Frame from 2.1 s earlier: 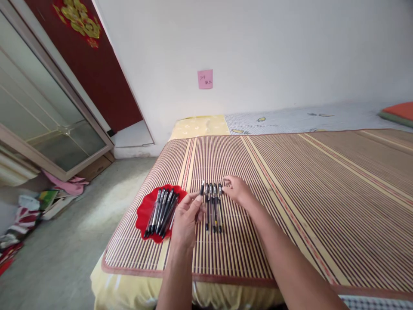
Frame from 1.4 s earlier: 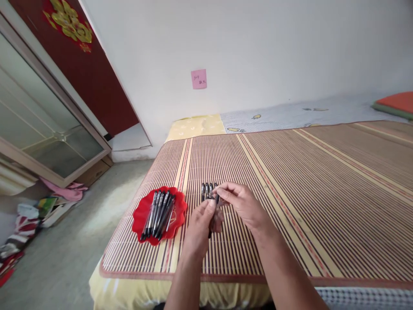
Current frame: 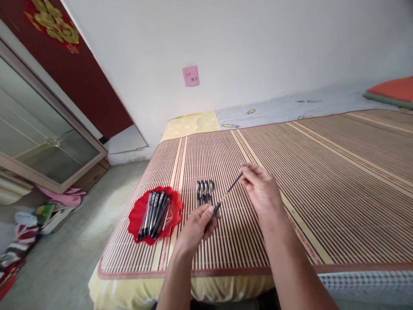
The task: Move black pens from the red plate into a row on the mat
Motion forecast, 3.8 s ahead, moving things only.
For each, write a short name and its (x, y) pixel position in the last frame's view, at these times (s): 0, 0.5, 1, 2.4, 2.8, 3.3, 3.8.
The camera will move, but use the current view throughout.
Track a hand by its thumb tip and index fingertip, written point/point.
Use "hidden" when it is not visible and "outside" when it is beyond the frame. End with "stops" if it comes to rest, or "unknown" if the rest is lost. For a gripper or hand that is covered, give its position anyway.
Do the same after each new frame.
black pen barrel: (211, 220) (197, 208) (199, 207) (207, 209) (210, 212) (215, 215) (215, 215)
thin pen refill: (233, 185) (212, 190) (211, 194) (213, 218) (224, 212) (225, 209) (218, 209)
left hand: (215, 204)/(218, 217) (210, 201)/(211, 207) (213, 202)/(208, 209) (214, 200)/(219, 209) (196, 199)/(196, 197) (214, 221)/(216, 210) (216, 228)/(222, 217)
right hand: (241, 169)/(242, 167) (212, 182)/(212, 179) (212, 184)/(210, 182) (205, 193)/(206, 196) (218, 190)/(221, 194) (219, 195)/(221, 200) (220, 201)/(216, 197)

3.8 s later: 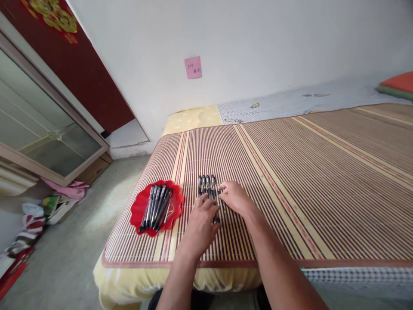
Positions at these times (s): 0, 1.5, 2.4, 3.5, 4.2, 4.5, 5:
left hand: (217, 222)/(223, 211) (220, 222)/(225, 210) (213, 219)/(218, 208) (222, 228)/(227, 221) (223, 230)/(227, 222) (222, 229)/(226, 221) (221, 226)/(225, 219)

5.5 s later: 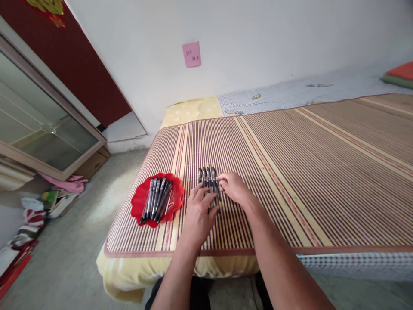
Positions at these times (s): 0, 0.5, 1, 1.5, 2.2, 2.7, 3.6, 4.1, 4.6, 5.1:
black pen barrel: hidden hidden hidden (150, 196) (212, 183) (214, 191) (185, 188) stops
black pen cap: hidden hidden hidden (153, 186) (212, 164) (242, 157) (220, 172) stops
left hand: (216, 205)/(218, 196) (205, 193)/(205, 195) (185, 192)/(182, 201) (150, 195)/(151, 197) (216, 179)/(209, 182) (218, 181)/(215, 191) (186, 177)/(186, 182) (187, 177)/(186, 181) stops
right hand: (221, 181)/(214, 181) (222, 180)/(217, 184) (231, 157)/(235, 171) (245, 152)/(246, 165) (218, 165)/(213, 168) (242, 151)/(237, 160) (223, 171)/(219, 167) (224, 179)/(216, 171) (225, 179)/(215, 165) (225, 180)/(214, 169)

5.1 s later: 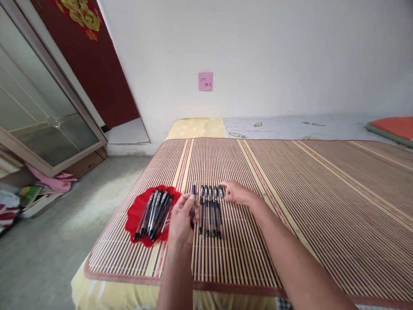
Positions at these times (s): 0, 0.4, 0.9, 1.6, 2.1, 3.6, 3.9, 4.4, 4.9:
black pen barrel: (193, 206) (193, 206) (194, 206) (194, 207) (196, 207) (223, 216) (226, 219) stops
left hand: (198, 194)/(193, 198) (198, 194)/(194, 197) (198, 195)/(193, 198) (199, 194)/(195, 198) (200, 195)/(197, 199) (229, 203)/(225, 209) (229, 202)/(230, 215) stops
right hand: (227, 201)/(216, 188) (225, 200)/(217, 183) (224, 200)/(214, 187) (223, 200)/(217, 184) (219, 200)/(216, 185) (225, 192)/(221, 194) (228, 193)/(224, 196) (229, 192)/(223, 194) (230, 193)/(225, 191)

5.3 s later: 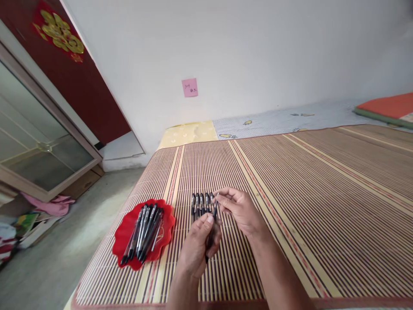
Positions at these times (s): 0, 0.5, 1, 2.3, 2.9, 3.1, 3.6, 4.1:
black pen barrel: (210, 235) (199, 230) (203, 232) (214, 229) (218, 229) stops
thin pen refill: (216, 205) (221, 205) (218, 200) (221, 223) (223, 227) stops
left hand: (216, 214)/(220, 225) (203, 212)/(207, 218) (214, 219)/(212, 226) (208, 226)/(211, 222) (215, 240)/(223, 230) (215, 239)/(221, 228) (218, 239)/(226, 232) (205, 222)/(206, 228)
right hand: (214, 197)/(213, 196) (231, 184)/(231, 183) (219, 190)/(215, 189) (219, 207)/(217, 205) (221, 214)/(213, 211) (221, 213)/(213, 209) (222, 211)/(212, 211) (224, 210)/(223, 218)

